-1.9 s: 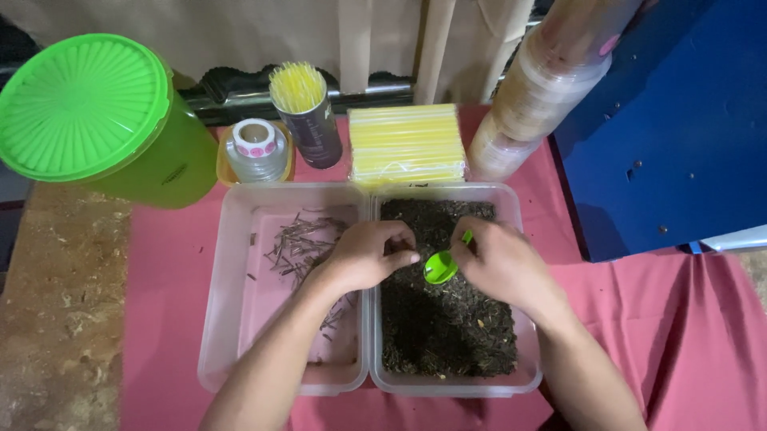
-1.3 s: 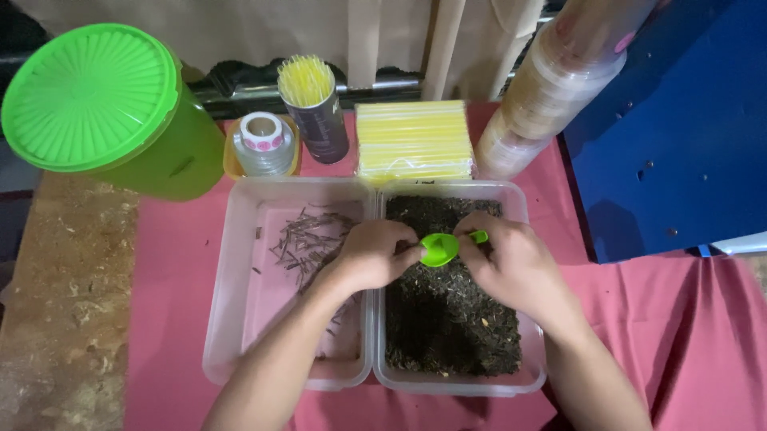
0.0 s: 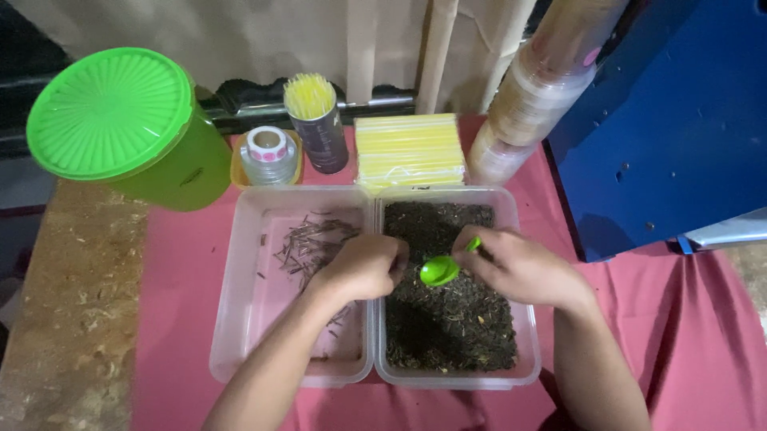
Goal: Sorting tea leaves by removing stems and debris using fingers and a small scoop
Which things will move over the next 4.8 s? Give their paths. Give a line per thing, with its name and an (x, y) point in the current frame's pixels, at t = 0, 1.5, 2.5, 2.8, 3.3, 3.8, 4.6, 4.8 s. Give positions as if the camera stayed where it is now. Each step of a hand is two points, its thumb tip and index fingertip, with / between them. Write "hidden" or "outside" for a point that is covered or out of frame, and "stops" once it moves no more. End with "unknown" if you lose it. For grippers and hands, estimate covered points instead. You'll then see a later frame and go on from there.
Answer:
small green plastic scoop: (441, 269) (449, 262) (451, 303) (446, 259) (459, 287) (463, 255) (459, 257) (482, 278)
left hand: (401, 270)/(397, 271) (402, 292)/(395, 280) (421, 273)/(410, 270) (414, 251)/(410, 254) (405, 250)/(408, 240) (408, 265)/(410, 243) (405, 242)/(405, 238) (405, 244)/(406, 241)
right hand: (461, 255)/(454, 260) (467, 255)/(466, 259) (439, 283)/(439, 279) (452, 232)/(453, 249) (451, 266)/(447, 264) (472, 235)/(478, 243) (464, 247)/(468, 245) (477, 253)/(483, 252)

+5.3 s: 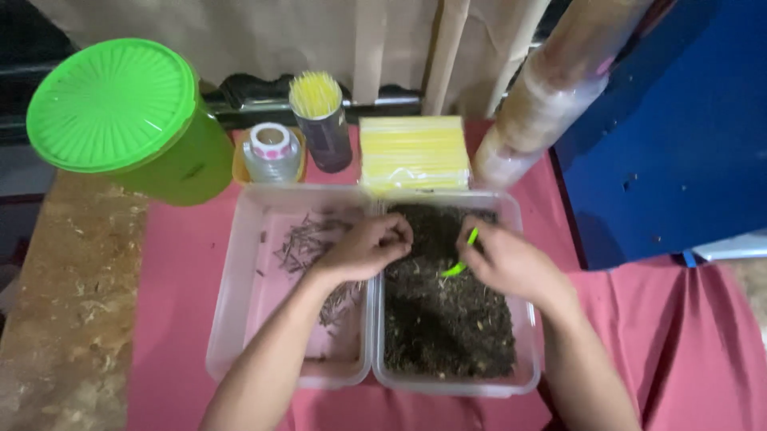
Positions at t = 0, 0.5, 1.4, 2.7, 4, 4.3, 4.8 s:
small green plastic scoop: (458, 266) (478, 244) (462, 244) (456, 274) (453, 242) (470, 247) (444, 246)
right hand: (463, 253)/(462, 242) (492, 245)/(490, 238) (482, 242)/(478, 232) (460, 251)/(468, 257) (478, 233)/(468, 228) (485, 236)/(487, 236) (468, 239)/(461, 238)

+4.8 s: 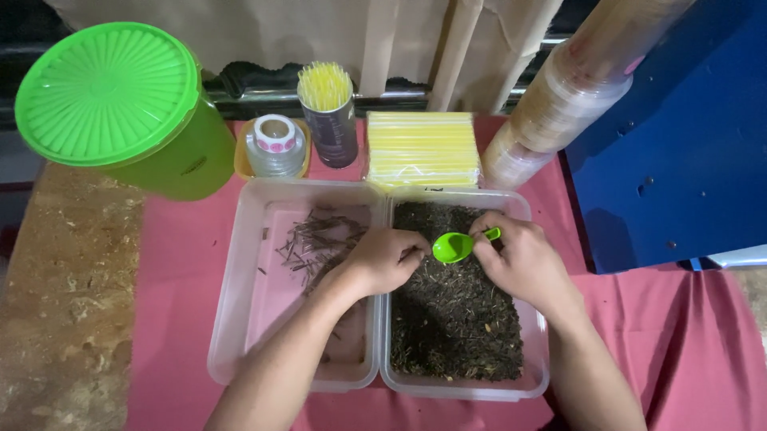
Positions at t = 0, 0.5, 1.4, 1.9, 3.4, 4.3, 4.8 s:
small green plastic scoop: (455, 247) (458, 244) (461, 236) (462, 236) (450, 264) (486, 266) (499, 274)
left hand: (424, 252)/(428, 253) (423, 249)/(424, 247) (430, 243)/(426, 251) (385, 264)/(377, 271) (408, 243)/(407, 239) (411, 247)/(411, 242) (410, 247)/(413, 243)
right hand: (480, 240)/(473, 239) (488, 231)/(476, 233) (488, 231)/(480, 229) (485, 233)/(481, 231) (463, 261)/(455, 268) (499, 248)/(497, 251) (505, 249)/(511, 257)

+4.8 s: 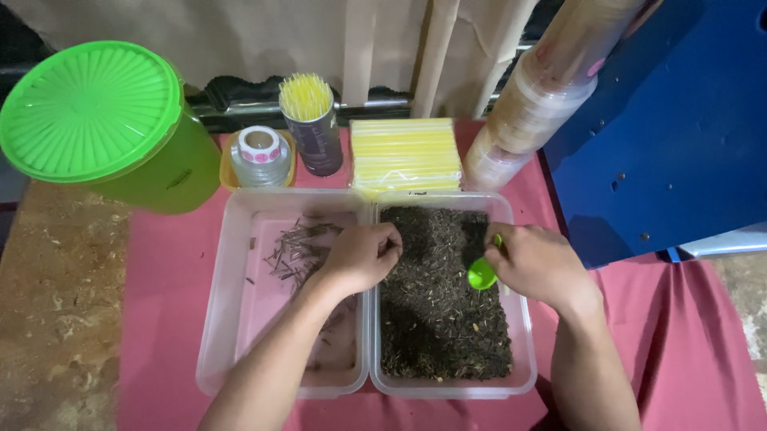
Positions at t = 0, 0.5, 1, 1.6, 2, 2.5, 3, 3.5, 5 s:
small green plastic scoop: (483, 273) (458, 272) (451, 253) (426, 259) (439, 252) (439, 250) (456, 237) (471, 232) (452, 241)
left hand: (396, 251)/(399, 246) (396, 244)/(401, 240) (399, 241)/(399, 246) (405, 256)/(401, 254) (401, 263)/(402, 258) (401, 265)/(401, 262) (382, 234)/(382, 246) (317, 269)/(311, 276) (399, 237)/(396, 250)
right hand: (487, 248)/(494, 255) (468, 260)/(457, 256) (468, 245)/(461, 241) (445, 250)/(438, 249) (458, 245)/(451, 242) (455, 245)/(450, 242) (478, 233)/(477, 232) (493, 228)/(486, 223) (470, 235)/(459, 233)

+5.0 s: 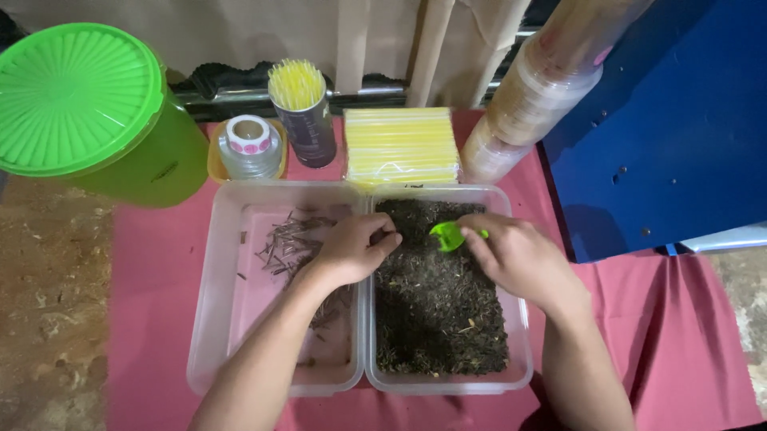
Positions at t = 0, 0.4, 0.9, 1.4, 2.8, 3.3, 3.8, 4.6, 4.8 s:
small green plastic scoop: (449, 236) (476, 271) (451, 276) (448, 216) (442, 256) (432, 261) (435, 252) (426, 248) (434, 244)
left hand: (394, 231)/(391, 244) (396, 232)/(391, 243) (396, 232)/(391, 244) (394, 235)/(386, 246) (396, 235)/(395, 241) (398, 232)/(395, 238) (408, 242)/(403, 244) (401, 244)/(401, 246) (401, 249)/(401, 247)
right hand: (467, 230)/(456, 227) (471, 246)/(479, 257) (451, 250)/(445, 265) (464, 226)/(452, 214) (459, 245)/(462, 251) (447, 243)/(452, 251) (457, 236)/(450, 237) (446, 234)/(440, 235) (457, 232)/(453, 230)

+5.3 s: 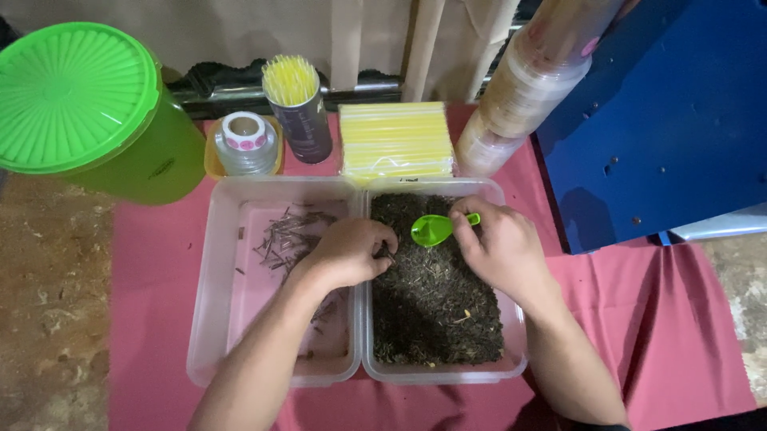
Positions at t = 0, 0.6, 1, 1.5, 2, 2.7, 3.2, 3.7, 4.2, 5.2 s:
small green plastic scoop: (433, 230) (448, 221) (455, 226) (407, 245) (413, 217) (461, 231) (446, 246) (460, 216) (452, 218) (451, 216)
thin brown tea stem: (389, 253) (381, 234) hidden hidden hidden hidden hidden hidden hidden hidden
left hand: (389, 263)/(390, 253) (377, 236)/(379, 240) (321, 247)/(317, 242) (374, 233)/(365, 245) (378, 228)/(370, 245) (377, 230)/(369, 249) (377, 227)/(365, 241) (372, 250)/(379, 242) (378, 251)/(382, 246) (362, 236)/(359, 239)
right hand: (457, 217)/(454, 216) (466, 218)/(462, 214) (473, 221)/(470, 217) (427, 242)/(418, 238) (437, 227)/(429, 220) (470, 227)/(474, 227) (438, 238)/(445, 246) (476, 217)/(466, 210) (469, 224)/(458, 215) (469, 222)/(461, 215)

